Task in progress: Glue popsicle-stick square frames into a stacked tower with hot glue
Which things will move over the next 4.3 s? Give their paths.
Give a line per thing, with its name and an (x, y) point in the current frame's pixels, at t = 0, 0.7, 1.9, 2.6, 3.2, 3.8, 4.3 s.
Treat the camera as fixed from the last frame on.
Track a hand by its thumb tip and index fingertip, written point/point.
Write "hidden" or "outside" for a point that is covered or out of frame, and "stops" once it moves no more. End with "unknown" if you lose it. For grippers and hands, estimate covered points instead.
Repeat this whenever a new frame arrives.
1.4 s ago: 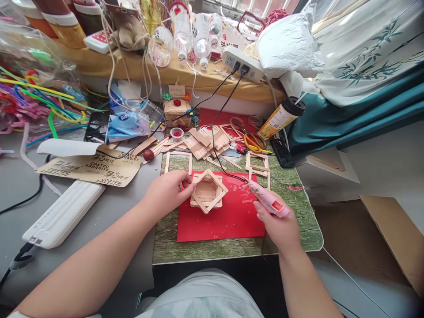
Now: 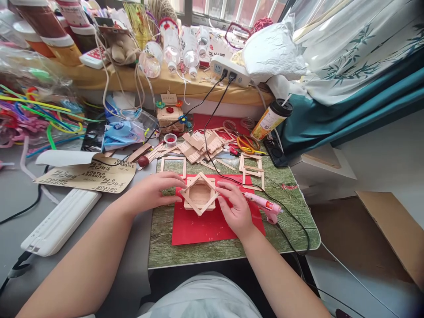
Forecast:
left hand: (181, 198)/(187, 190) (183, 194)/(188, 191) (183, 197)/(188, 188) (184, 196)/(188, 192) (184, 196)/(187, 192) (184, 198)/(187, 194) (192, 204)/(200, 183)
right hand: (220, 196)/(214, 188) (220, 196)/(214, 189) (223, 198)/(217, 188) (210, 209)/(208, 197) (210, 210)/(209, 195) (210, 211)/(212, 189) (193, 214)/(194, 178)

